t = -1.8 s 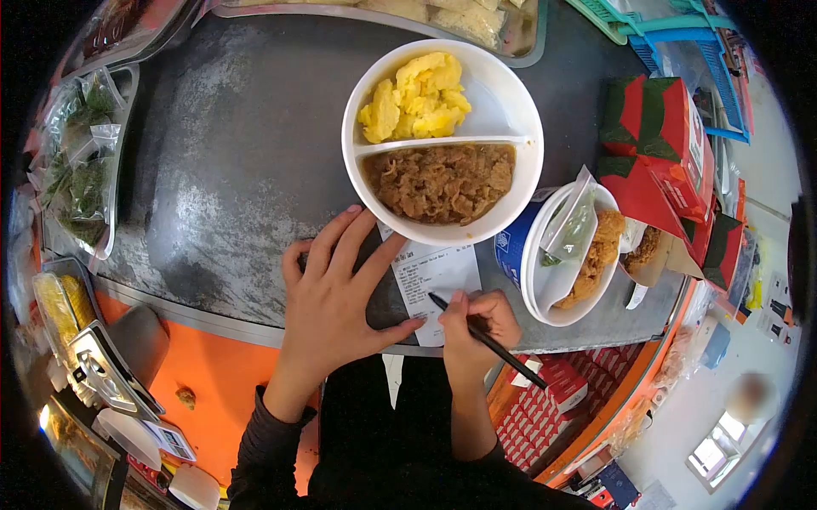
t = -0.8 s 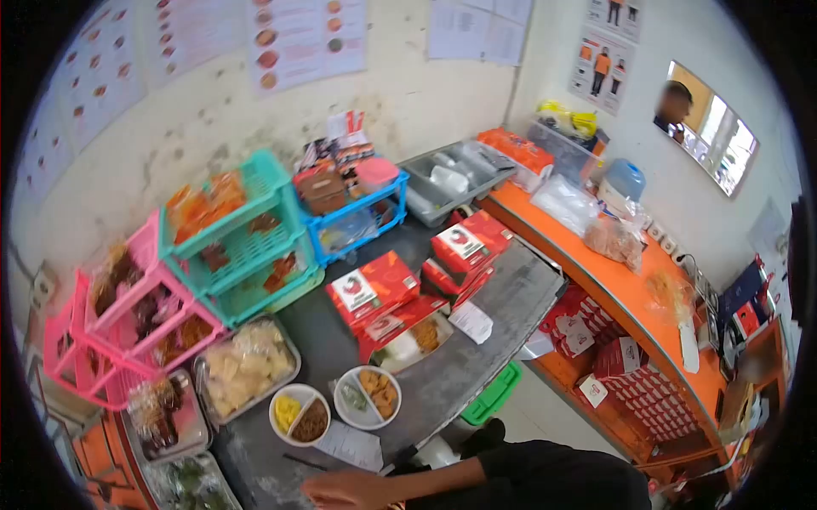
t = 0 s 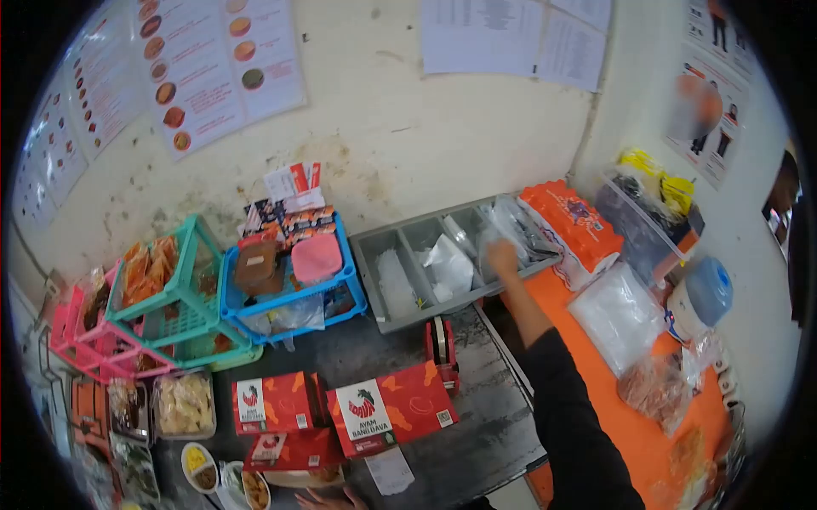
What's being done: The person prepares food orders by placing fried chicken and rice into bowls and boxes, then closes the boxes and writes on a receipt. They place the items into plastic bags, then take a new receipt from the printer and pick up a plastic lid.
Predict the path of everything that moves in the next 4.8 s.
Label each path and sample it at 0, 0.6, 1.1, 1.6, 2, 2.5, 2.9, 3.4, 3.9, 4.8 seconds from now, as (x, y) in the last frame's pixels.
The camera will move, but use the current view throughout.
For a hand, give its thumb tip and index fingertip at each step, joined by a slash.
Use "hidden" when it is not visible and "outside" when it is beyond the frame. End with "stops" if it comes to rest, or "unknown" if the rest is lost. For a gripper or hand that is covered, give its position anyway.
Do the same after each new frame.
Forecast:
clear plastic lid: hidden hidden (216, 503) (188, 485) stops
stack of clear plastic lids: (502, 232) outside outside outside hidden hidden hidden hidden hidden outside
left hand: (342, 486)/(305, 488) outside outside outside unknown
right hand: (484, 243)/(496, 245) outside outside/(187, 502) outside unknown

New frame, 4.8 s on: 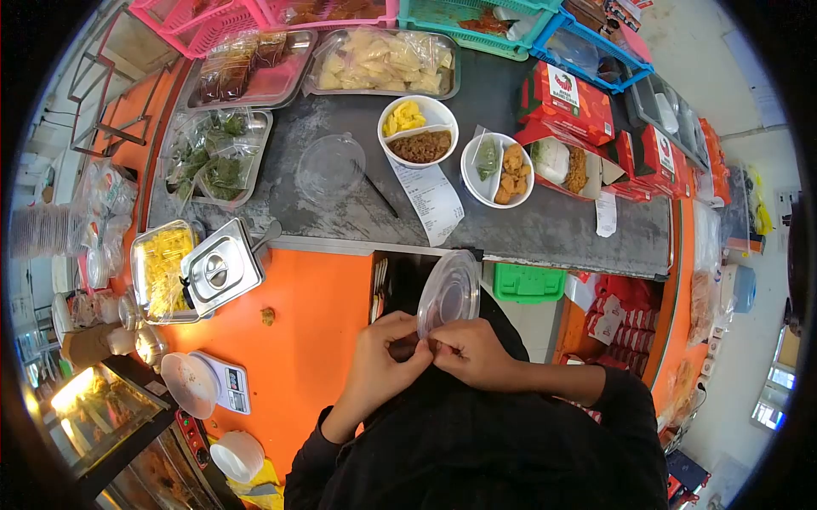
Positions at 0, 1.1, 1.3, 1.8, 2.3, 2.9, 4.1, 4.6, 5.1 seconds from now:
stack of clear plastic lids: (449, 296) (486, 271) (505, 263) (500, 259) (513, 255) (495, 270) (459, 245) (423, 301) (441, 291)
left hand: (424, 342)/(430, 322) (474, 318)/(474, 298) (484, 314)/(485, 300) (492, 323)/(498, 284) (518, 313)/(494, 288) (512, 335)/(494, 315) (445, 356)/(428, 348) (459, 339)/(452, 327) (470, 337)/(456, 323)
right hand: (433, 358)/(448, 352) (482, 332)/(493, 324) (499, 327)/(509, 319) (525, 310)/(533, 299) (532, 317)/(541, 305) (522, 336)/(522, 323) (485, 349)/(480, 331) (477, 341)/(473, 327) (481, 340)/(478, 330)

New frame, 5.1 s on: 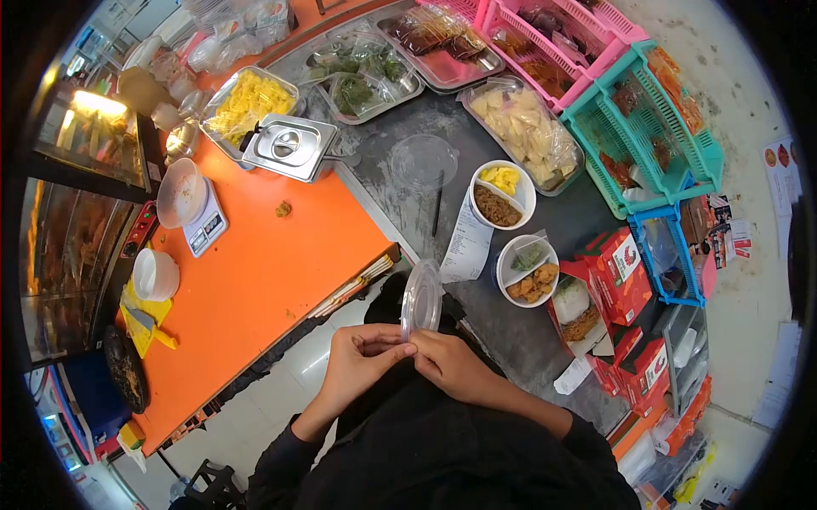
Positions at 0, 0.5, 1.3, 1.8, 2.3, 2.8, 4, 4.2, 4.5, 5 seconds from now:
stack of clear plastic lids: (421, 301) (416, 299) (445, 304) (443, 288) (438, 276) (430, 303) outside outside outside outside
left hand: (409, 348)/(409, 331) (409, 347)/(410, 335) (406, 349)/(414, 335) (405, 333)/(415, 326) (415, 323)/(416, 310) (414, 346)/(412, 328) outside outside outside outside
right hand: (414, 358)/(418, 349) (410, 359)/(421, 352) (414, 361)/(423, 355) (415, 350)/(423, 339) (420, 337)/(431, 329) (420, 358)/(434, 356) outside outside outside outside

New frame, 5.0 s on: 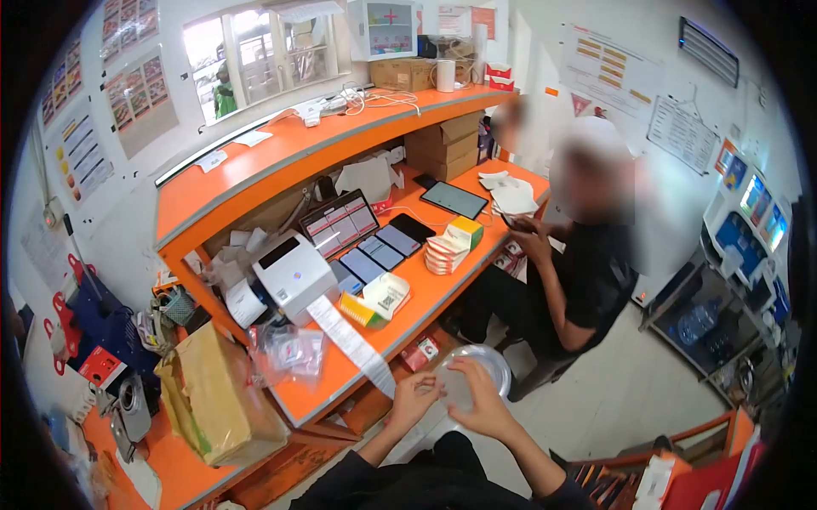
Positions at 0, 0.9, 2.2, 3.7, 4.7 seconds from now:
stack of clear plastic lids: (474, 377) (420, 253) hidden hidden hidden
left hand: (441, 387)/(442, 379) (241, 305)/(238, 308) (376, 319)/(373, 317) unknown
right hand: (454, 395)/(455, 379) (384, 273)/(376, 262) (378, 238)/(378, 217) unknown

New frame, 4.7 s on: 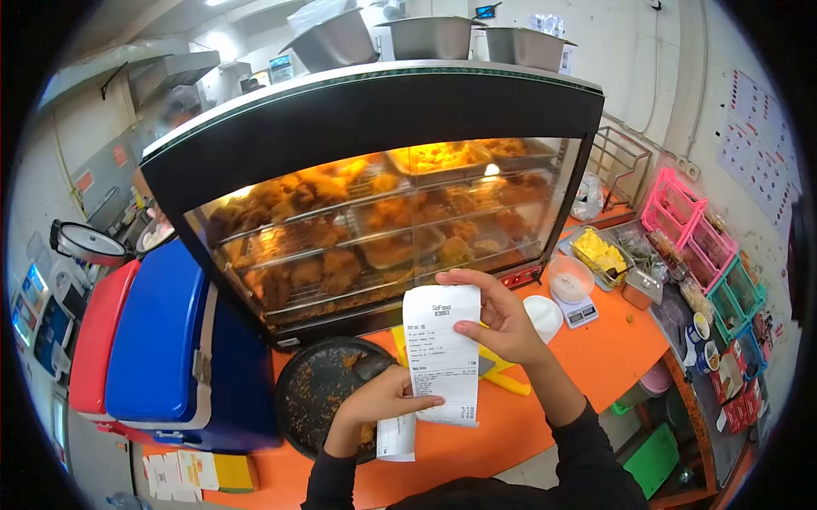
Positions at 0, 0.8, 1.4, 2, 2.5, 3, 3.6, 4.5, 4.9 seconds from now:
GoFood paper receipt: (442, 354) (235, 177) hidden hidden hidden hidden hidden hidden hidden
ShopeeFood paper receipt: (397, 431) (260, 280) (529, 496) outside hidden hidden hidden hidden hidden
left hand: (441, 400)/(445, 382) (246, 223)/(251, 216) unknown
right hand: (457, 330)/(449, 274) (239, 134)/(217, 117) unknown

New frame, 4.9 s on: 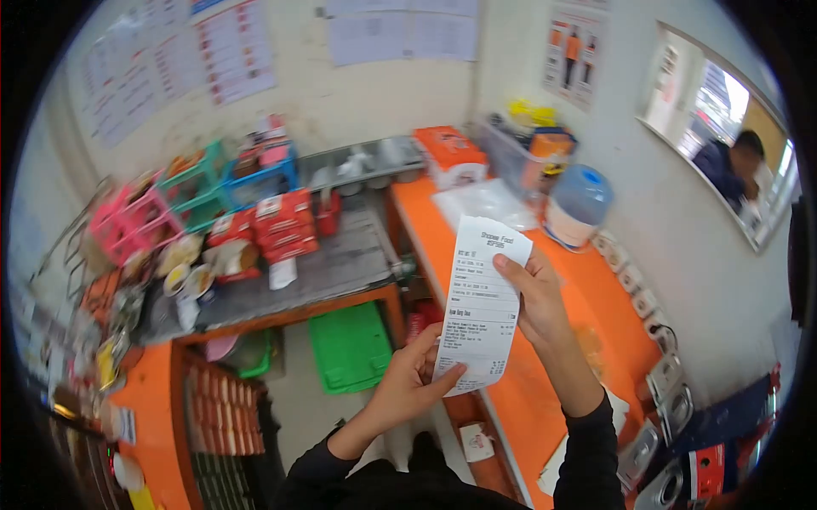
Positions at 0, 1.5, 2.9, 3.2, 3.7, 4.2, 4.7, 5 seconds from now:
stack of clear plastic lids: hidden hidden hidden outside (228, 358) (358, 143) (187, 238) (192, 266)

